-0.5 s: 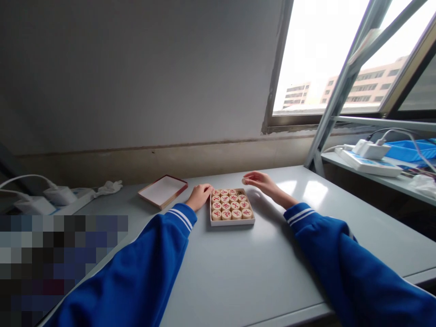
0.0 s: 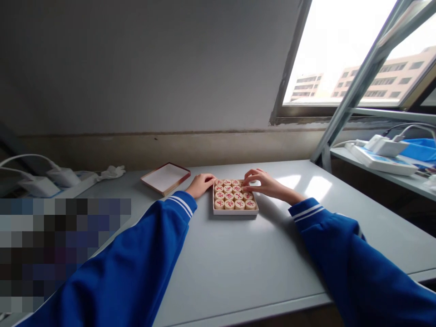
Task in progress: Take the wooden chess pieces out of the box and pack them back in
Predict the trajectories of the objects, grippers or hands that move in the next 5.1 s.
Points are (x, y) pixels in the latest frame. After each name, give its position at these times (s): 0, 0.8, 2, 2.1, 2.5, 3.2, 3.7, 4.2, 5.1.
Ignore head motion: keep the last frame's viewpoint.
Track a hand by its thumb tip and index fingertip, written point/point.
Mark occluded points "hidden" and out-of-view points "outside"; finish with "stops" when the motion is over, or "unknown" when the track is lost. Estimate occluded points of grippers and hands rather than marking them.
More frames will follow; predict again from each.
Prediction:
round wooden chess piece: (250, 203) (250, 203) (249, 204) (249, 204) (250, 202) (255, 192) (265, 194) hidden hidden
right hand: (243, 188)/(242, 187) (249, 183)/(249, 183) (251, 206)/(248, 203) (251, 208)/(247, 204) (253, 207)/(252, 203) (257, 198)/(253, 194) (253, 179)/(251, 172) (257, 178)/(249, 173) (250, 177)/(249, 175)

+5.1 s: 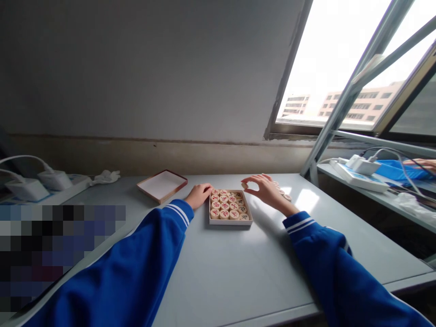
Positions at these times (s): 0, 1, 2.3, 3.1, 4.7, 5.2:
right hand: (246, 188)/(244, 185) (253, 187)/(253, 187) (253, 192)/(249, 188) (269, 190)/(269, 185) unknown

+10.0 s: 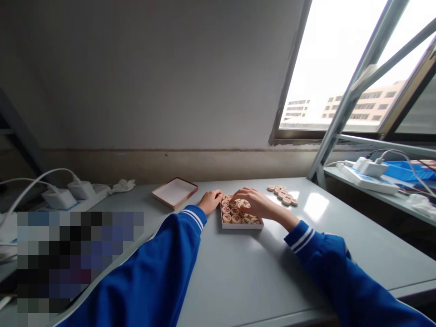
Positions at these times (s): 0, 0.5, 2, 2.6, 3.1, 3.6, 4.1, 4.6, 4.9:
round wooden chess piece: hidden hidden (234, 219) (234, 218) (257, 203) hidden hidden hidden hidden
round wooden chess piece: hidden hidden hidden hidden hidden hidden (227, 197) (259, 190) (268, 191)
right hand: (240, 206)/(231, 201) (244, 201)/(244, 195) (262, 198)/(262, 194) (241, 222)/(235, 216) (259, 208)/(258, 203) (246, 205)/(239, 198) (229, 201)/(226, 195) (259, 188)/(260, 186) (238, 201)/(231, 195)

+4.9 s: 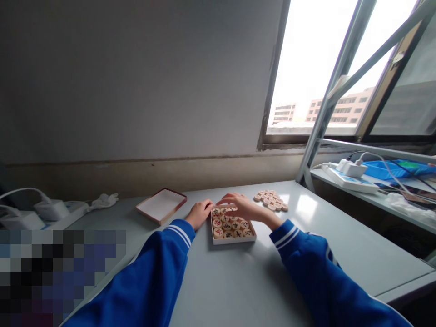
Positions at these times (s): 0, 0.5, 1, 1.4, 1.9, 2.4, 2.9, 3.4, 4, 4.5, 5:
round wooden chess piece: hidden (217, 223) (217, 223) (225, 210) hidden hidden hidden hidden hidden hidden hidden
round wooden chess piece: (218, 233) (218, 233) (218, 233) (218, 233) (218, 233) (218, 233) (218, 233) (218, 233) (218, 231) (226, 222) hidden
right hand: (227, 211)/(221, 204) (231, 204)/(229, 200) (227, 222)/(217, 216) (230, 213)/(225, 208) (227, 225)/(217, 219) (256, 200)/(257, 199) (260, 208)/(262, 209) (255, 205)/(252, 206) (222, 236)/(213, 236) (226, 229)/(222, 224) (258, 209)/(251, 204)

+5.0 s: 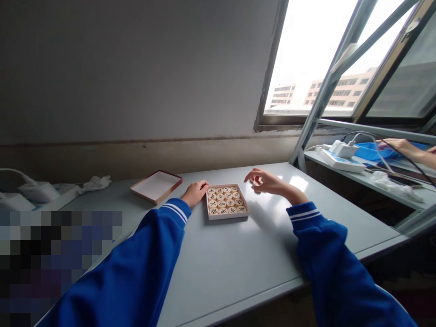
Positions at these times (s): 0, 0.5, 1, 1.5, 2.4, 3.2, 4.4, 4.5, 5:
round wooden chess piece: hidden hidden (201, 192) (199, 192) (243, 182) (243, 182) (243, 182) (243, 182) hidden
round wooden chess piece: hidden hidden hidden hidden hidden (205, 196) (248, 188) (247, 187) hidden
left hand: (209, 185)/(211, 189) (208, 187)/(209, 191) (198, 188)/(202, 191) stops
right hand: (252, 188)/(245, 183) (221, 191)/(217, 189) (201, 196)/(198, 190) (203, 191)/(199, 189) (239, 180)/(237, 173) (208, 193)/(206, 195) (249, 186)/(250, 187) (249, 185)/(250, 187) (223, 187)/(221, 187)

